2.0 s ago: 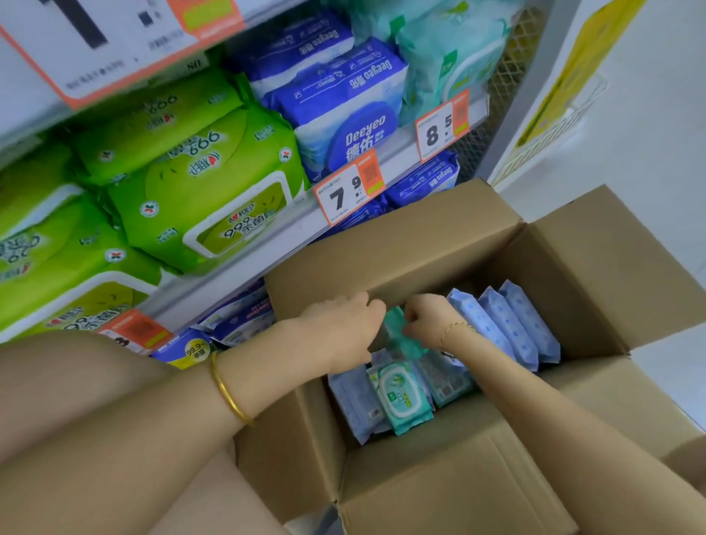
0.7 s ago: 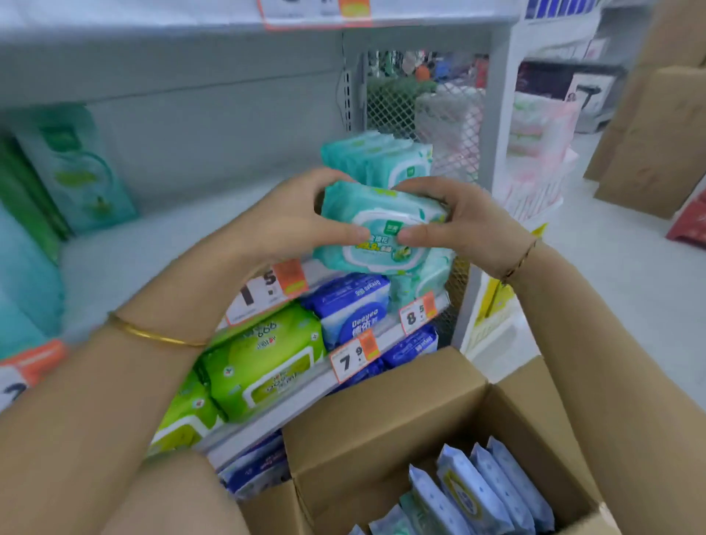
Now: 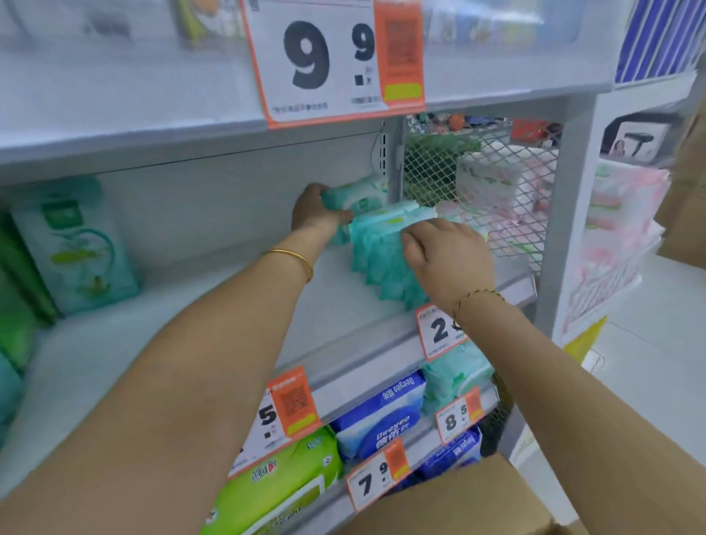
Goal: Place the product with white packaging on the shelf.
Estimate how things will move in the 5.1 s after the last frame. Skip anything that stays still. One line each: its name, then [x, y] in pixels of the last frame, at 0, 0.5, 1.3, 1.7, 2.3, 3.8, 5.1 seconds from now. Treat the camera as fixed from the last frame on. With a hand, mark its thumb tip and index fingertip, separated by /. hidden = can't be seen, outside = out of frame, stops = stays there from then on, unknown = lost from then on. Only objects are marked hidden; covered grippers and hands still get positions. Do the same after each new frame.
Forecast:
teal wipes pack with white lid: [356, 201] [357, 219] stops
teal wipes pack with white lid: outside outside outside outside outside [288, 232] hidden
left hand: [353, 213]/[333, 195] [329, 223]/[311, 192] outside outside outside [291, 243]/[270, 220] outside
right hand: [409, 228]/[408, 233] [406, 228]/[404, 227] outside outside outside [417, 253]/[419, 225] outside

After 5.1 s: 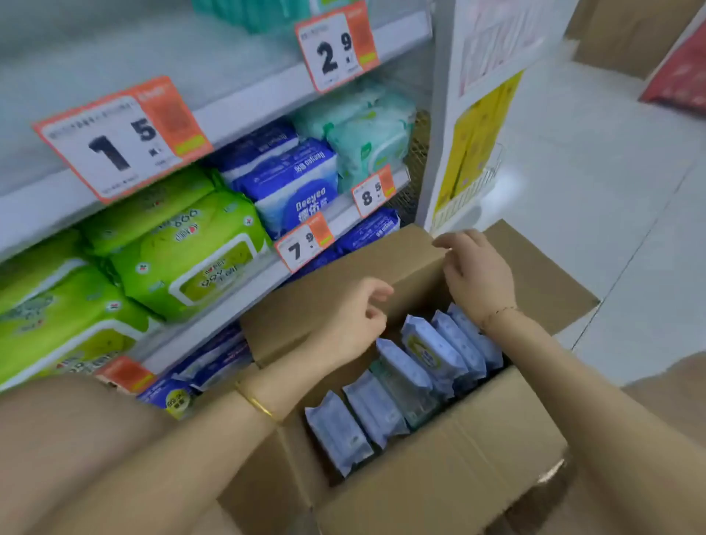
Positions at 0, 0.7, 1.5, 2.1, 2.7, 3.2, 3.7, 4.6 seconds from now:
pale blue-white wipes pack with yellow label: [404, 365] [394, 356] [376, 332] [299, 299] [253, 246] [222, 214] [29, 25] [90, 43]
left hand: [375, 313]/[389, 288] [348, 355]/[355, 344] [387, 368]/[375, 313] [287, 281]/[292, 263] [281, 265]/[292, 229] [217, 257]/[239, 215] [24, 49]/[6, 19] [77, 81]/[36, 13]
right hand: [454, 255]/[436, 241] [418, 372]/[420, 364] [375, 315]/[385, 338] [347, 246]/[337, 251] [325, 206]/[317, 180] [292, 179]/[286, 167] [219, 92]/[220, 52] [282, 175]/[283, 146]

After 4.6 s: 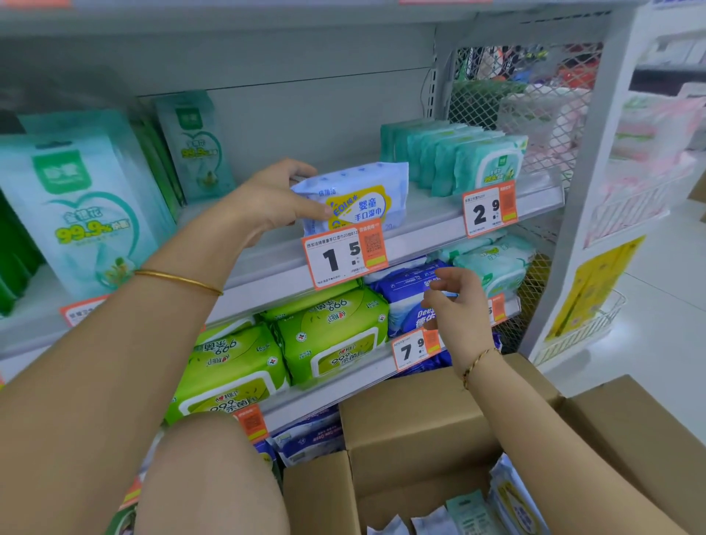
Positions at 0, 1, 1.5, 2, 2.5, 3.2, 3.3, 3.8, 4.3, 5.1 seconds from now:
pale blue-white wipes pack with yellow label: [516, 499] [518, 490] [510, 491] [477, 438] [383, 232] [334, 168] [335, 172] stops
pale blue-white wipes pack with yellow label: [592, 511] [592, 511] [592, 511] [592, 511] [592, 511] hidden hidden hidden hidden [496, 465]
left hand: [332, 215]/[320, 177] [487, 501]/[495, 484] [475, 487]/[481, 467] [464, 422]/[452, 391] [359, 233]/[349, 205] [309, 185]/[318, 168] [308, 193]/[325, 176] [333, 219]/[354, 174] [479, 467]/[500, 464] [473, 442]/[465, 394]
right hand: [431, 291]/[438, 270] [538, 507]/[544, 489] [542, 508]/[543, 494] [492, 430]/[482, 417] [444, 205]/[450, 193] [360, 207]/[363, 175] [362, 206]/[363, 175] [453, 246]/[443, 200] [571, 483]/[561, 468] [500, 464]/[499, 455]

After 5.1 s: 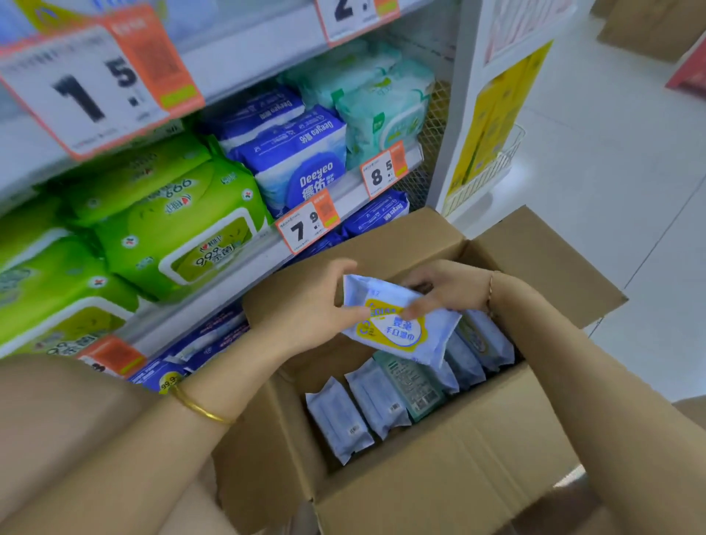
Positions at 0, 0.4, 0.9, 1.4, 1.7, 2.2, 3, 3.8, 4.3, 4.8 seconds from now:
pale blue-white wipes pack with yellow label: [399, 320] [268, 227] hidden outside outside outside stops
pale blue-white wipes pack with yellow label: [487, 338] [487, 338] hidden hidden hidden hidden [466, 310] [349, 264] hidden outside
left hand: [369, 308]/[359, 262] [223, 228]/[192, 177] unknown
right hand: [400, 320]/[399, 311] [273, 183]/[255, 161] outside outside outside outside [481, 318]/[486, 314] [357, 255]/[346, 218] outside outside

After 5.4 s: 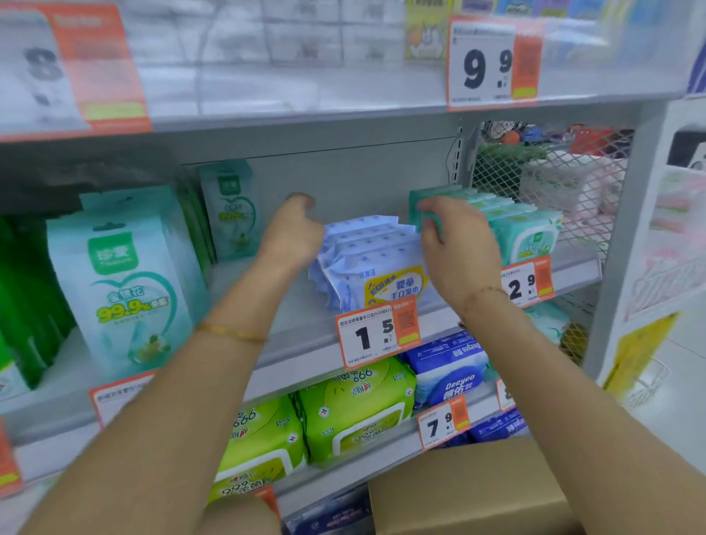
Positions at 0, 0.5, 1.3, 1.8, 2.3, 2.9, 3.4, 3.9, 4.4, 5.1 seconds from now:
pale blue-white wipes pack with yellow label: outside outside outside outside [411, 309] [325, 178] [345, 219] stops
left hand: [309, 223]/[309, 198] outside outside [488, 534]/[476, 469] [371, 300]/[358, 263] [304, 185]/[291, 166] [308, 239]/[326, 225] [500, 476]/[534, 447] outside outside
right hand: [431, 217]/[422, 201] outside outside outside [476, 255]/[470, 245] [384, 248]/[384, 257] [382, 248]/[382, 256] [560, 396]/[544, 364] outside outside

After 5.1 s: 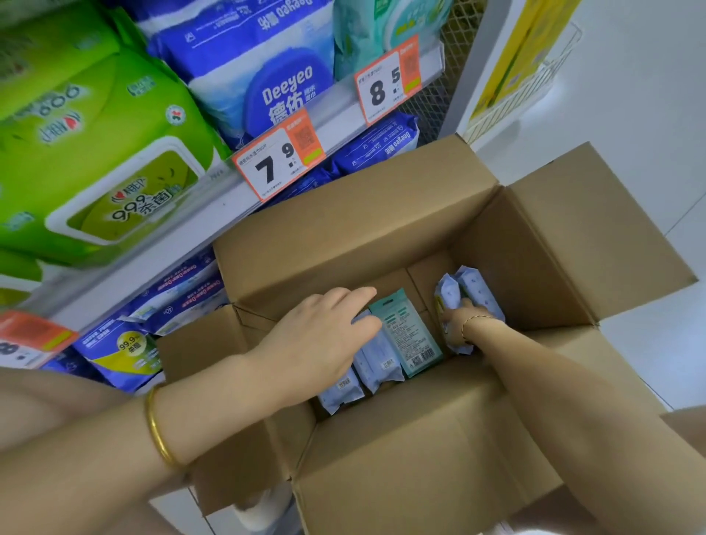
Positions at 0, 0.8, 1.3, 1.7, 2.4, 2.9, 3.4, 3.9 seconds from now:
pale blue-white wipes pack with yellow label: [451, 309] [236, 267] hidden hidden hidden hidden hidden hidden
pale blue-white wipes pack with yellow label: [480, 292] [480, 292] [480, 292] [480, 292] [480, 292] [480, 292] [473, 281] [469, 282]
left hand: [327, 353]/[358, 330] [173, 296]/[137, 136] unknown
right hand: [449, 339]/[453, 314] [294, 276]/[266, 263] unknown

